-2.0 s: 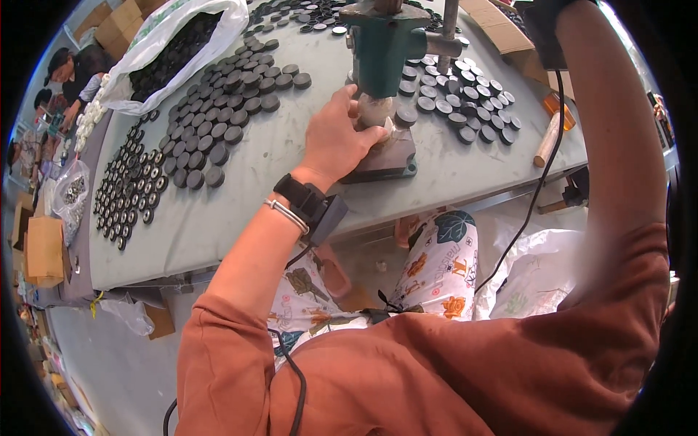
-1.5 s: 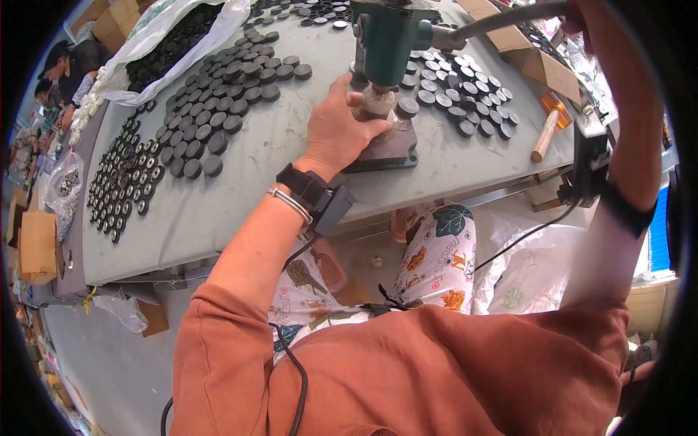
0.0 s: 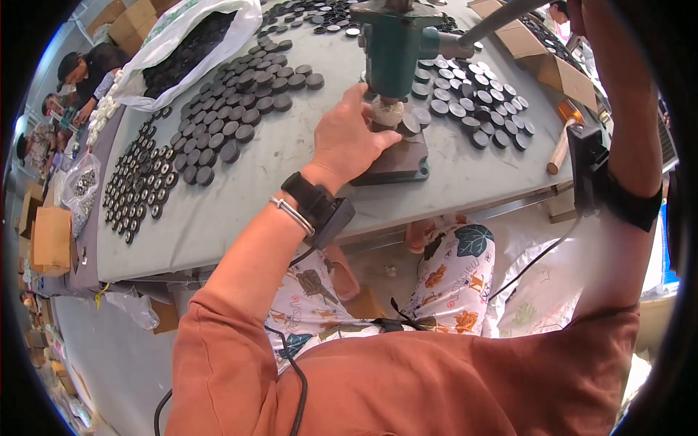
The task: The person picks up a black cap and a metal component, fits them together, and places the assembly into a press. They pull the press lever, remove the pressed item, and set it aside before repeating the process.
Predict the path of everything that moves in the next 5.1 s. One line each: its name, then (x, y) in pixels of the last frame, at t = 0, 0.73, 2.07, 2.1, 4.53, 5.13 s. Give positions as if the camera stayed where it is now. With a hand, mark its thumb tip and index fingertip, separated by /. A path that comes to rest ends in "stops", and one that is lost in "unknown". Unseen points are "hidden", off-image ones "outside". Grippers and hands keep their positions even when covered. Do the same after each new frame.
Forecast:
metal press lever with red grip: hidden (492, 112) (528, 45) (529, 46) (507, 14) (489, 101)
black round cap: (409, 125) (462, 160) (462, 160) (462, 160) hidden hidden
black round cap: (382, 125) (441, 140) (441, 140) (441, 140) hidden hidden
left hand: (392, 138)/(366, 93) (344, 138)/(323, 104) (394, 134)/(378, 101) (395, 134)/(378, 101) (382, 137)/(374, 121) (314, 130)/(295, 112)

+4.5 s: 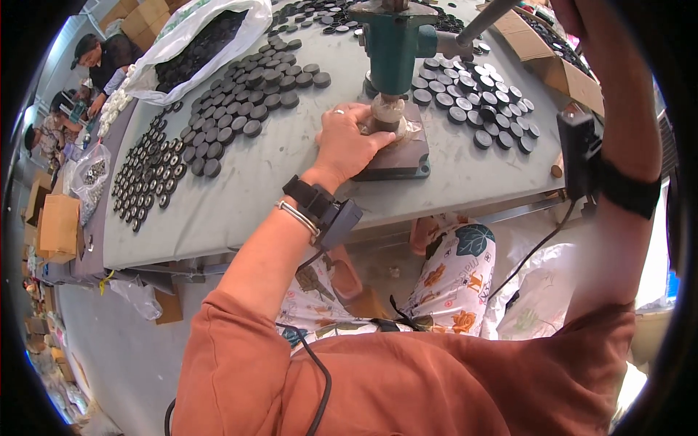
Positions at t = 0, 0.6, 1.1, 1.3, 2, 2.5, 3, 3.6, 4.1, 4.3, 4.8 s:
metal press lever with red grip: (496, 11) (485, 98) (489, 98) (500, 79) (521, 43) (491, 102) (516, 53) (507, 56) (491, 106) (494, 97) (489, 60)
black round cap: (382, 125) (382, 127) (382, 127) (382, 127) (431, 122) (450, 127) stops
black round cap: hidden hidden hidden (287, 116) (387, 124) (389, 125) (389, 125) (409, 118) (435, 125) stops
black round cap: hidden hidden hidden hidden hidden hidden (300, 104) (380, 125) (386, 124) (380, 125) (380, 125)
left hand: (385, 135)/(377, 120) (319, 127)/(301, 109) (265, 125)/(250, 121) (296, 122)/(282, 105) (397, 135)/(359, 87) (316, 132)/(298, 108) (308, 114)/(297, 99) (386, 134)/(365, 90) (381, 131)/(350, 89) (297, 115)/(277, 97) (274, 118)/(267, 104)

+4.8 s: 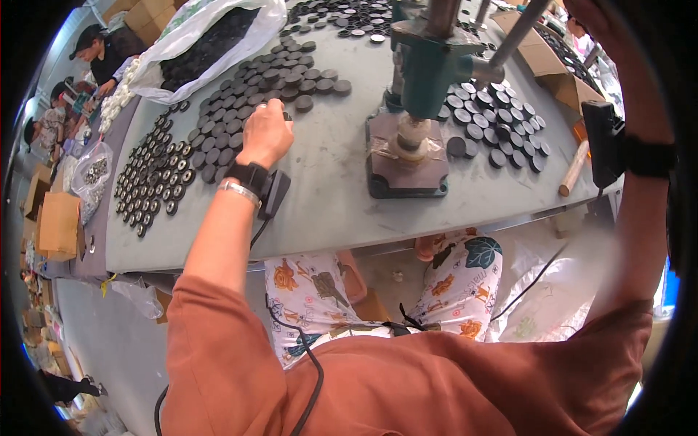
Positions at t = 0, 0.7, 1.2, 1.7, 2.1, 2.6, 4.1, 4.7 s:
metal press lever with red grip: (528, 101) (524, 48) (520, 136) (527, 30) (523, 33) (518, 42) (540, 132) (525, 145)
black round cap: (409, 147) (443, 141) (440, 136) stops
black round cap: (286, 117) (422, 144) (418, 142) (418, 142) (418, 142) (438, 147) (443, 154) (443, 154)
black round cap: (303, 104) (303, 104) (303, 104) (308, 105) (404, 137) (407, 148) (411, 143) (417, 145)
left hand: (295, 122)/(288, 107) (417, 150)/(395, 108) (404, 150)/(383, 105) (322, 109)/(309, 96) (409, 152)/(399, 120) (409, 157)/(400, 119) (420, 150)/(383, 99) (414, 157)/(381, 111)

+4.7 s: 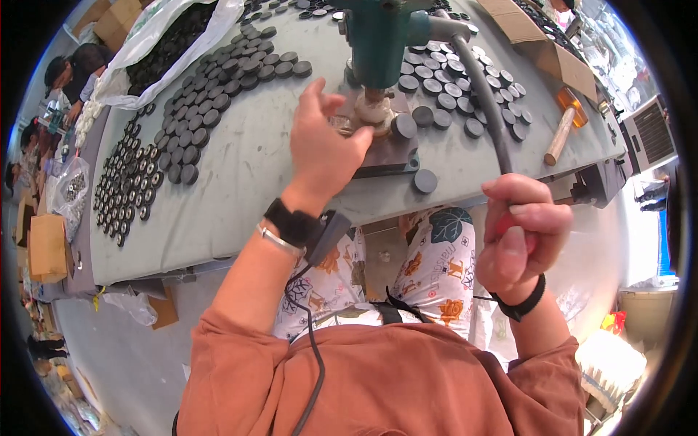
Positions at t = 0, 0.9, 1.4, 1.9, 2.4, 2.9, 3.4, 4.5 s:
metal press lever with red grip: (489, 104) (559, 42) (519, 21) (523, 24) (501, 22) (501, 21) hidden (506, 9)
left hand: (372, 133)/(332, 89) (432, 178)/(418, 129) (447, 116)/(424, 79) (235, 139)/(201, 116) (230, 144)/(209, 123) (286, 97)/(266, 71) (295, 84)/(290, 68) (350, 141)/(333, 110)

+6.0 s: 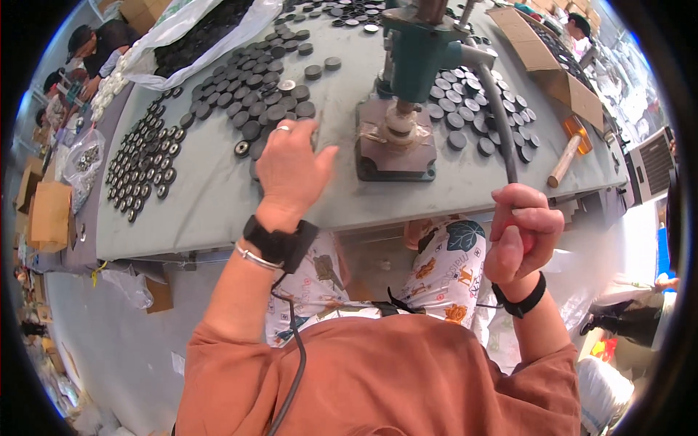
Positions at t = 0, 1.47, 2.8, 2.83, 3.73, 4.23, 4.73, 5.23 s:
metal press lever with red grip: (501, 120) (508, 113) (520, 91) (521, 101) (539, 37) (501, 121) (527, 67) (511, 99)
black round cap: hidden hidden (387, 130) (389, 130) (399, 131) (399, 131) (421, 124) (425, 125)
black round cap: hidden hidden hidden hidden hidden (321, 117) (388, 132) (386, 129)
left hand: (334, 153)/(316, 127) (386, 145)/(362, 102) (407, 138)/(370, 94) (405, 139)/(367, 94) (323, 128)/(306, 119) (326, 126)/(313, 115) (392, 140)/(376, 101) (399, 136)/(371, 91)
right hand: (510, 228)/(524, 216) (532, 214)/(543, 198) (599, 129)/(574, 117) (575, 162)/(567, 148) (609, 37)/(587, 49) (512, 221)/(529, 211) (613, 77)/(580, 86) (568, 171)/(562, 170)

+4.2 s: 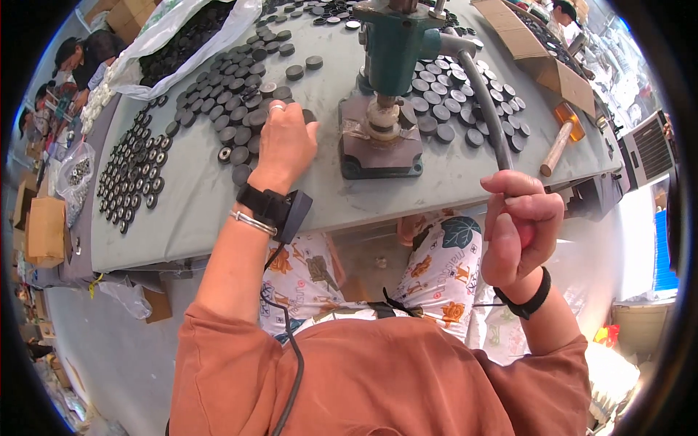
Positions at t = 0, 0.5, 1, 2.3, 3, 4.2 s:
metal press lever with red grip: (487, 109) (510, 49) (496, 84) (487, 25) (508, 60) hidden
black round cap: (381, 126) (408, 117) (411, 118) hidden hidden hidden
black round cap: (306, 117) (374, 128) (372, 125) (385, 123) (385, 123) hidden
black round cap: hidden hidden hidden (360, 125) (377, 123) hidden
left hand: (312, 125)/(298, 115) (379, 135)/(361, 97) (385, 131)/(355, 86) (365, 137)/(349, 106) (388, 132)/(354, 87) (320, 189)/(304, 159)
right hand: (505, 213)/(522, 202) (603, 55)/(569, 66) (561, 157)/(554, 157) outside (589, 81)/(569, 82) (470, 94)/(462, 80)

